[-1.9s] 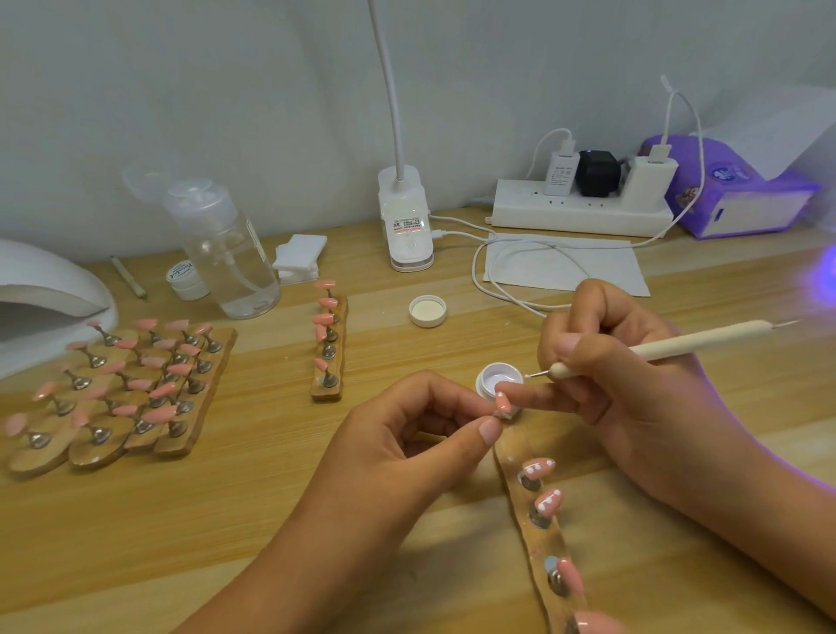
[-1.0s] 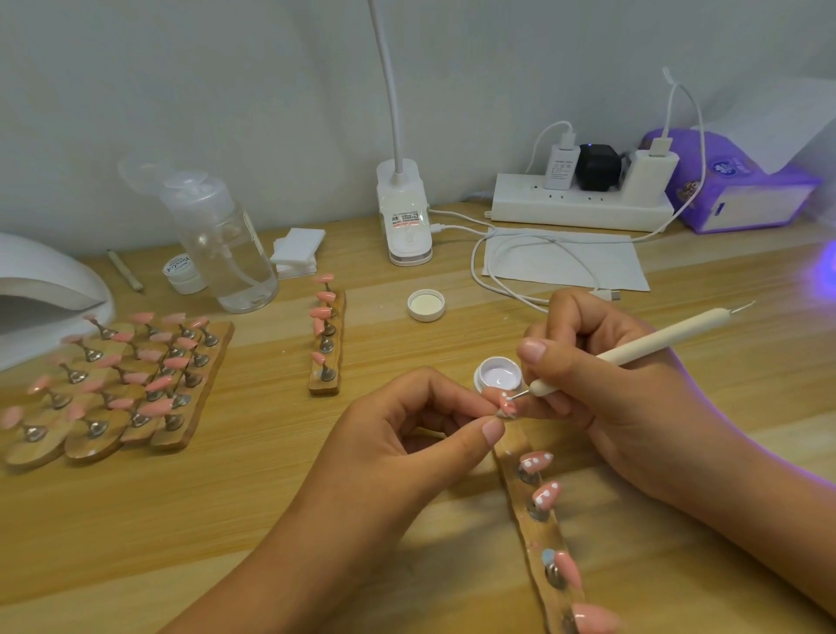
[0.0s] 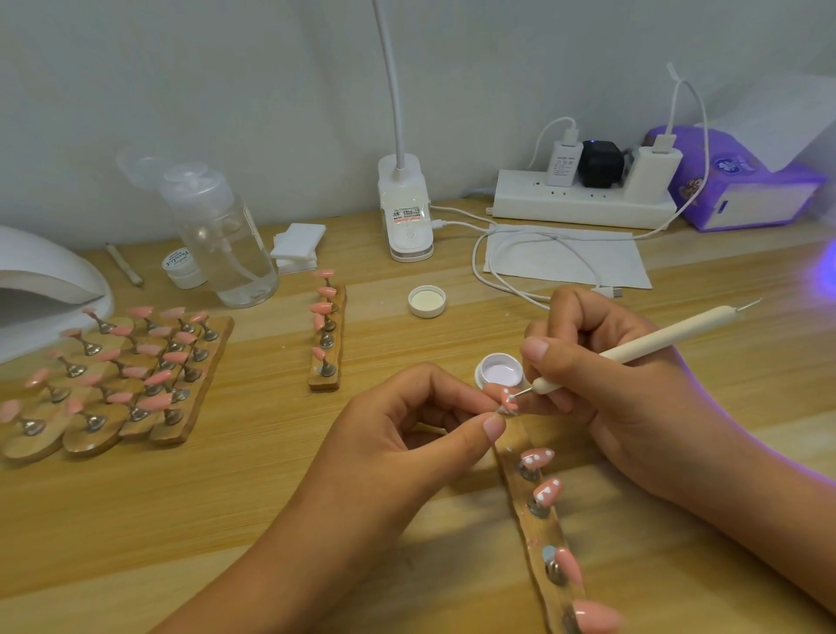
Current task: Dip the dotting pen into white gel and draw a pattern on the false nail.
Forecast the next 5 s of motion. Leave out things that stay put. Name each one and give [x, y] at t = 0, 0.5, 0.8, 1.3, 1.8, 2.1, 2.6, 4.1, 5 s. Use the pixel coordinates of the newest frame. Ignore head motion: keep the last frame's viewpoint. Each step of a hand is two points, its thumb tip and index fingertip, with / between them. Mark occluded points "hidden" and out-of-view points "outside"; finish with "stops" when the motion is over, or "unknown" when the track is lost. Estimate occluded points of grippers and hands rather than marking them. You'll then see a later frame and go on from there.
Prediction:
cream dotting pen: [634, 349] [654, 332] [627, 282] [574, 308] [570, 314] [655, 276] [658, 347] [641, 357] [638, 358]
right hand: [513, 362]/[573, 371] [559, 306]/[574, 338] [550, 289]/[538, 291] [507, 335]/[502, 350] [504, 336]/[502, 352] [551, 290]/[558, 284] [534, 334]/[576, 348] [526, 354]/[574, 373] [525, 353]/[573, 372]

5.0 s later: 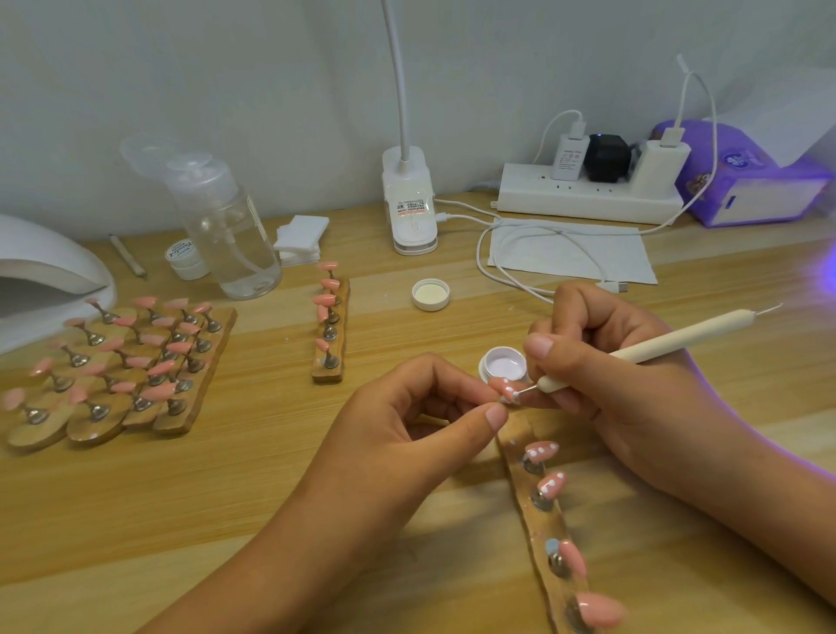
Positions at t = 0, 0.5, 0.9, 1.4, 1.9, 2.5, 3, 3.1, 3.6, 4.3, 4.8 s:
cream dotting pen: [647, 350] [648, 350] [646, 354] [669, 309] [674, 302] [671, 304] [679, 305] [679, 307] [684, 310] [569, 292] [654, 282]
pink false nail on metal stand: [508, 392] [507, 392] [510, 392] [495, 385] [551, 531] [581, 524] [564, 526] [645, 502] stops
pink false nail on metal stand: [568, 560] [568, 560] [568, 560] [568, 560] [568, 560] [568, 560] [568, 560] [573, 555] [573, 569] [484, 376] [492, 378]
left hand: [516, 423]/[505, 413] [510, 424]/[504, 414] [510, 425]/[506, 413] [505, 424]/[498, 400] [535, 530]/[527, 525] [576, 535]/[574, 535] [558, 549]/[560, 541] [559, 549]/[568, 533] [573, 546]/[567, 539] [489, 410]/[493, 386] [491, 405]/[503, 387]
right hand: [531, 345]/[579, 365] [533, 346]/[581, 366] [535, 350]/[586, 374] [574, 273]/[608, 310] [585, 260]/[620, 299] [578, 266]/[614, 306] [590, 246]/[605, 298] [588, 250]/[603, 302] [588, 258]/[595, 301] [515, 331]/[514, 334] [553, 287]/[577, 286]

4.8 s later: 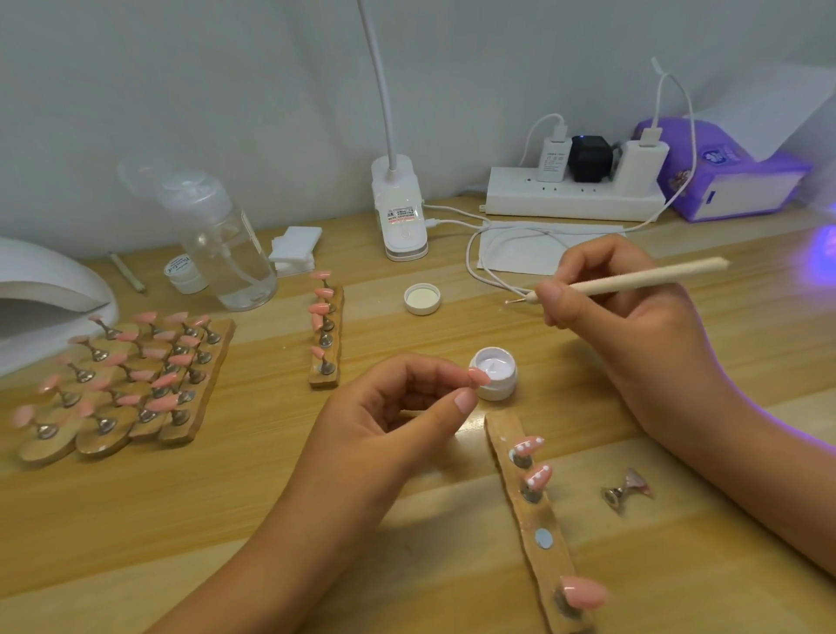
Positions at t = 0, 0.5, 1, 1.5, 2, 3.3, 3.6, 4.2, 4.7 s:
cream dotting pen: [627, 281] [641, 310] [625, 320] [621, 330] [620, 329] [568, 283] [538, 302] [661, 315] [638, 326]
pink false nail on metal stand: [477, 378] [482, 387] [509, 384] [506, 388] [506, 389] [497, 373] [492, 371] [500, 376] [502, 378]
left hand: [477, 403]/[488, 386] [484, 410]/[496, 396] [518, 407]/[510, 398] [518, 417]/[508, 403] [519, 416]/[511, 404] [515, 402]/[517, 375] [506, 396]/[512, 371] [504, 403]/[518, 373] [505, 407]/[519, 388]
right hand: [533, 289]/[556, 286] [543, 294]/[580, 315] [528, 315]/[580, 330] [524, 330]/[569, 341] [524, 329]/[572, 340] [514, 315]/[502, 313] [493, 334]/[489, 341] [541, 305]/[582, 310] [519, 325]/[579, 337]

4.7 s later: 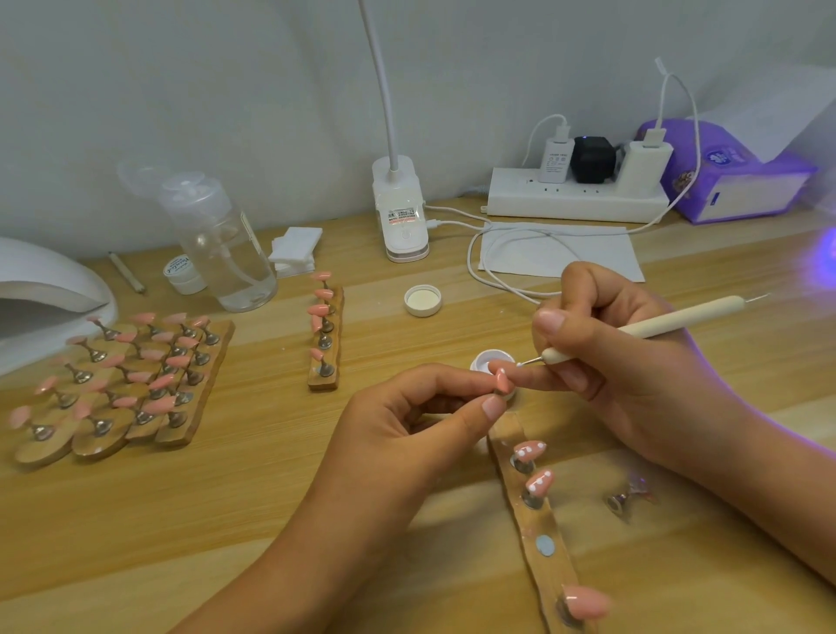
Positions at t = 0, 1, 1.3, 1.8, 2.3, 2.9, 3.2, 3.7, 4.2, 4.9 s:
cream dotting pen: [643, 329] [629, 340] [629, 340] [628, 331] [574, 272] [546, 295] [638, 276] [638, 319] [624, 335] [622, 336]
pink false nail on metal stand: [503, 382] [504, 385] [504, 385] [505, 383] [475, 356] [469, 352] [474, 356] [494, 374] [501, 381] [501, 381]
left hand: [506, 412]/[521, 391] [508, 414]/[519, 396] [507, 416]/[516, 395] [506, 416]/[516, 391] [482, 388]/[493, 360] [475, 382]/[482, 347] [479, 387]/[488, 360] [504, 405]/[507, 384] [506, 412]/[504, 402] [507, 411]/[505, 401]
right hand: [521, 328]/[582, 340] [525, 335]/[571, 349] [522, 336]/[569, 351] [544, 328]/[577, 346] [508, 322]/[502, 318] [502, 339]/[496, 342] [539, 298]/[557, 292] [531, 308]/[589, 331] [527, 336]/[576, 349] [530, 338]/[574, 349]

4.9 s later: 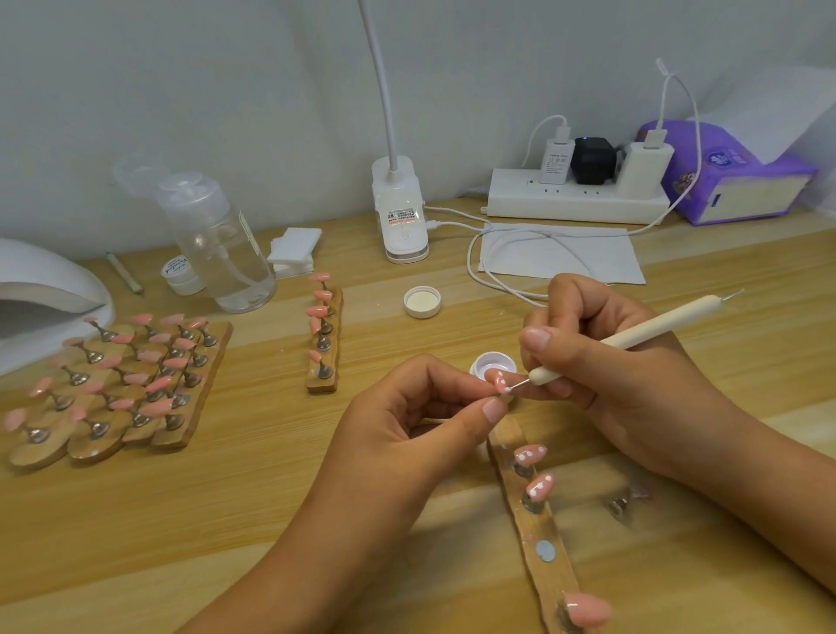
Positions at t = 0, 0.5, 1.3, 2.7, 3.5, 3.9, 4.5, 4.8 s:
cream dotting pen: [624, 340] [624, 340] [631, 332] [659, 293] outside [764, 489] [784, 490] [742, 529]
pink false nail on metal stand: [627, 499] [627, 499] [627, 499] [627, 499] [627, 499] [627, 499] [661, 502] [603, 517]
pink false nail on metal stand: [502, 384] [501, 383] [494, 379] [555, 533] stops
large pink false nail on metal stand: [584, 609] [584, 609] [584, 609] [584, 609] [584, 609] [585, 611] [586, 610] outside
left hand: [507, 415]/[505, 405] [506, 415]/[503, 408] [511, 410]/[506, 394] [549, 532]/[526, 527] [553, 561]/[540, 551] [557, 589]/[551, 569] [584, 620]/[581, 601] [574, 610]/[559, 607]
right hand: [531, 341]/[575, 353] [532, 343]/[576, 354] [540, 326]/[588, 344] [572, 255]/[603, 292] [703, 434]/[659, 404] [661, 514]/[626, 459] [668, 508]/[661, 482] [613, 524]/[616, 488]

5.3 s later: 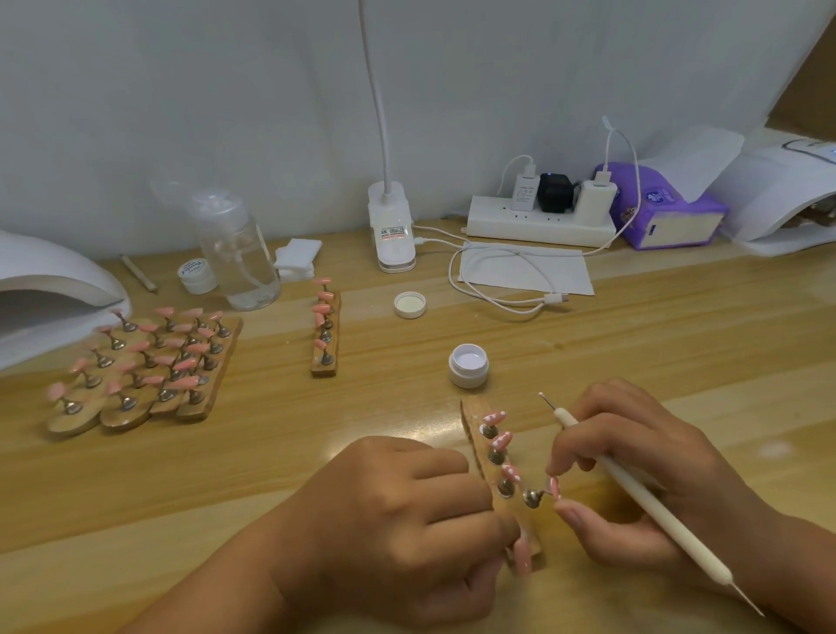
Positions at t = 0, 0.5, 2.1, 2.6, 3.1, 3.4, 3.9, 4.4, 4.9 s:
cream dotting pen: [643, 497] [614, 491] [597, 484] [598, 496] [633, 470] [632, 252] [507, 300] [561, 276] [566, 324]
pink false nail on metal stand: [546, 492] [529, 492] [543, 474] [525, 481] [514, 488] stops
large pink false nail on metal stand: [522, 554] [533, 569] [518, 540] [522, 544] [540, 575] [459, 362] [442, 353] [446, 360] [466, 376]
left hand: [492, 526]/[482, 530] [504, 538]/[493, 536] [493, 518]/[497, 522] [493, 516]/[498, 525] [518, 536]/[520, 529] [467, 385]/[466, 375] [445, 375]/[451, 365] [459, 383]/[453, 374] [477, 396]/[468, 388]
right hand: [549, 497]/[553, 471] [522, 503]/[526, 469] [544, 493]/[534, 448] [507, 498]/[515, 456] [555, 462]/[557, 427] [590, 241]/[537, 297] [470, 298]/[475, 326] [492, 292]/[510, 294] [483, 326]/[521, 336]

